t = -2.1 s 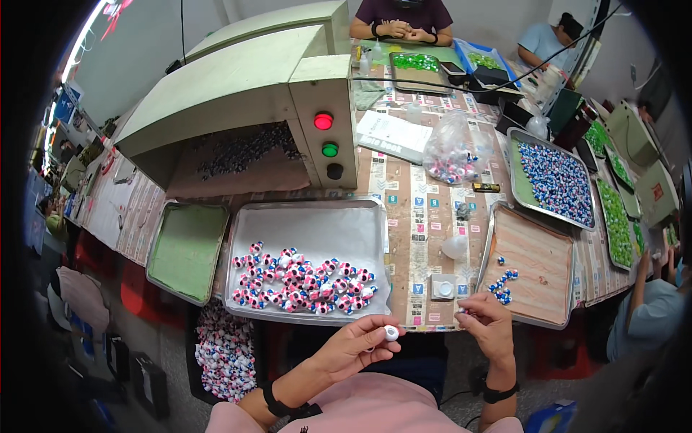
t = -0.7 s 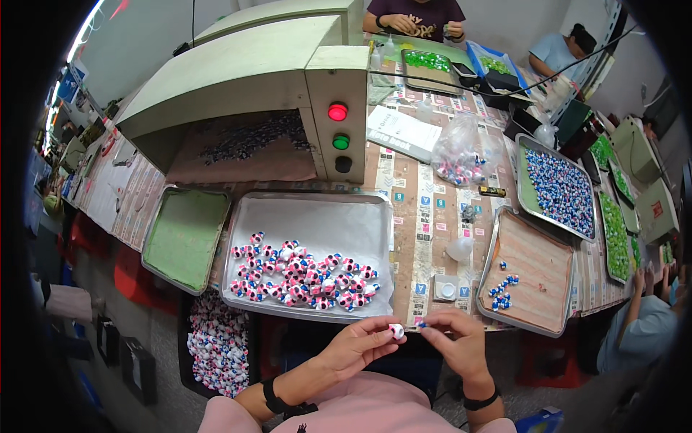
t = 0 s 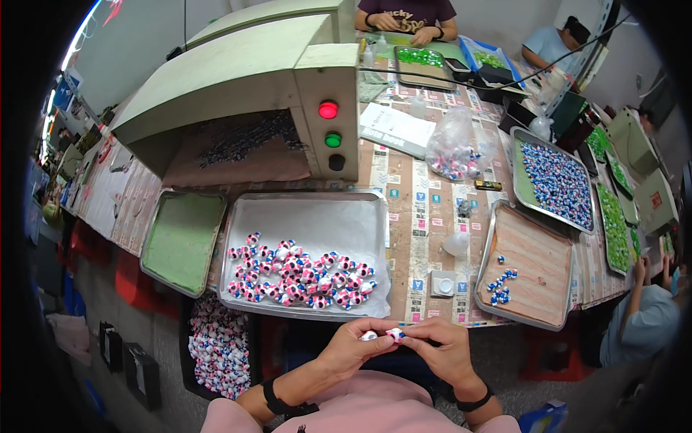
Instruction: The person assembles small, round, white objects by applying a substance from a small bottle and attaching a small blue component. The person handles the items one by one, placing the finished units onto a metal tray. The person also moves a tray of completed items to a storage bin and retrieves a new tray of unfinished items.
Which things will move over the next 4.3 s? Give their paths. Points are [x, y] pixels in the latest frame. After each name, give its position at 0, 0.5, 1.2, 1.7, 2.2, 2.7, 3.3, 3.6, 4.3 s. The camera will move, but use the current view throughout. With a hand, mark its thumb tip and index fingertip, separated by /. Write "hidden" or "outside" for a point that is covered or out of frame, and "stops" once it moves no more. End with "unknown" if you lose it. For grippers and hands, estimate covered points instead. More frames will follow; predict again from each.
white and pink round toy: [395, 334] [337, 292] hidden hidden hidden hidden hidden hidden hidden
white and pink round toy: [369, 337] [367, 330] [366, 319] [386, 329] [389, 326] [394, 328] [379, 329] [293, 277] hidden
small blue component: hidden hidden [465, 289] [445, 285] [424, 317] [406, 327] [388, 327] hidden hidden
left hand: [388, 338]/[393, 327] [341, 295]/[339, 282] [368, 323]/[374, 313] [380, 328]/[393, 321] [386, 331]/[393, 318] [390, 338]/[392, 320] [375, 336]/[376, 318] [300, 280]/[296, 266] [248, 321]/[246, 310]
right hand: [406, 339]/[405, 327] [504, 274]/[506, 262] [469, 294]/[470, 285] [451, 292]/[453, 285] [429, 322]/[430, 310] [408, 333]/[408, 321] [396, 337]/[394, 320] [403, 334]/[402, 318] [395, 315]/[390, 298]

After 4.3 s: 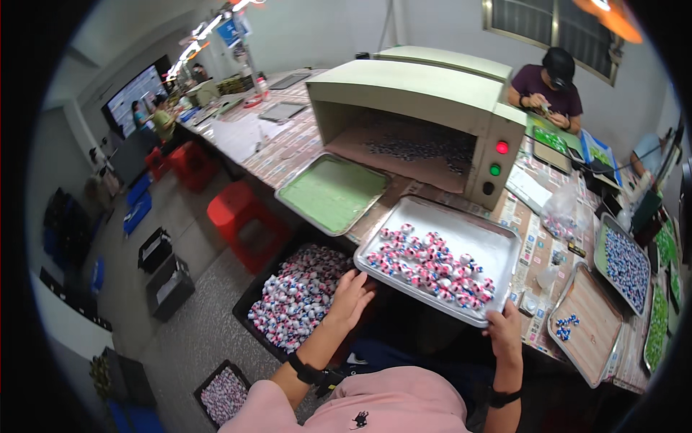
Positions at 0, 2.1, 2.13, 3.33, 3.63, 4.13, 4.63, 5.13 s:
metal tray with white liner: [438, 258] [298, 319] [298, 317] [398, 296] [393, 297] [346, 308] [305, 345] [272, 429]
left hand: [366, 274]/[365, 268] [247, 368]/[251, 352] [245, 367]/[249, 350] [328, 332]/[317, 304] [326, 344]/[324, 332] [290, 381]/[292, 373] [275, 418]/[269, 405] outside
right hand: [489, 312]/[489, 299] [352, 280]/[351, 286] [351, 279]/[352, 285] [476, 330]/[472, 325] [482, 329]/[476, 332] [448, 310]/[452, 302] [361, 314]/[359, 313] [280, 393]/[292, 389]

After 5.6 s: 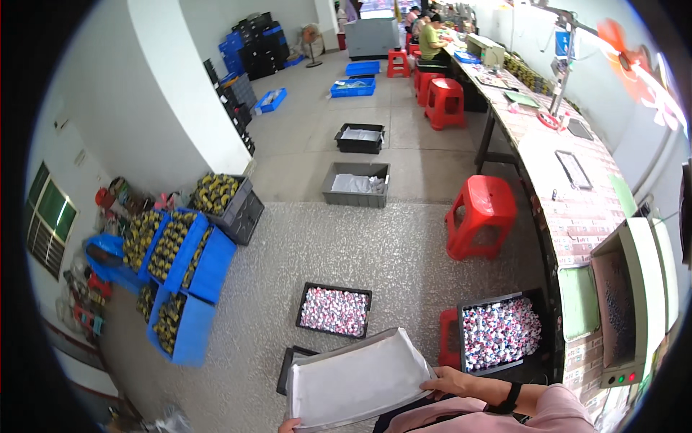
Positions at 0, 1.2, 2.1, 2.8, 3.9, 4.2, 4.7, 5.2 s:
metal tray with white liner: [359, 379] [395, 141] [429, 74] [442, 61] [480, 76] [486, 84] [493, 83] hidden
metal tray with yellow liner: [496, 82] [496, 82] [496, 82] [491, 90] [483, 77] [482, 74] [481, 78] [457, 83]
left hand: [297, 418]/[301, 412] [367, 177]/[372, 177] [409, 91]/[415, 91] [423, 70]/[427, 71] [473, 85]/[476, 88] [485, 94]/[489, 98] [486, 96]/[486, 100] [471, 95]/[468, 99]
right hand: [420, 386]/[420, 384] [453, 144]/[451, 149] [478, 90]/[480, 93] [487, 100]/[488, 102] [471, 92]/[471, 95] [466, 89]/[466, 91] [453, 84]/[454, 91] [430, 89]/[433, 97]

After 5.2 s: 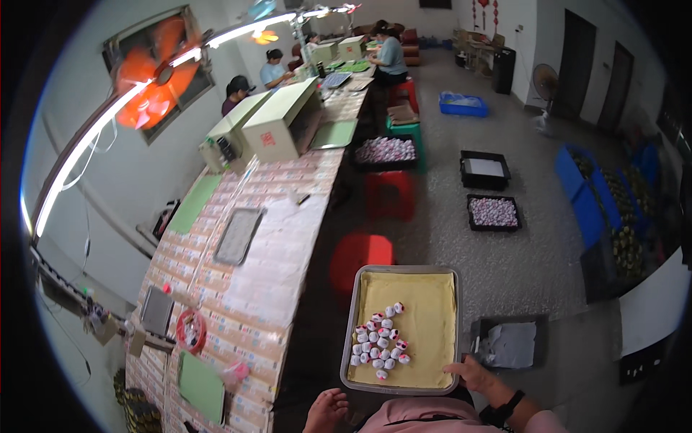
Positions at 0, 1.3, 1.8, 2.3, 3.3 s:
metal tray with yellow liner: [402, 329] [469, 128] [440, 101] [410, 102] [392, 98]
left hand: [331, 394]/[340, 391] [440, 158]/[433, 163] [437, 131]/[420, 119] [414, 127]/[395, 118] [410, 113]/[406, 120]
right hand: [447, 369]/[438, 360] [490, 166]/[485, 165] [463, 130]/[457, 133] [434, 124]/[429, 129] [411, 109]/[407, 114]

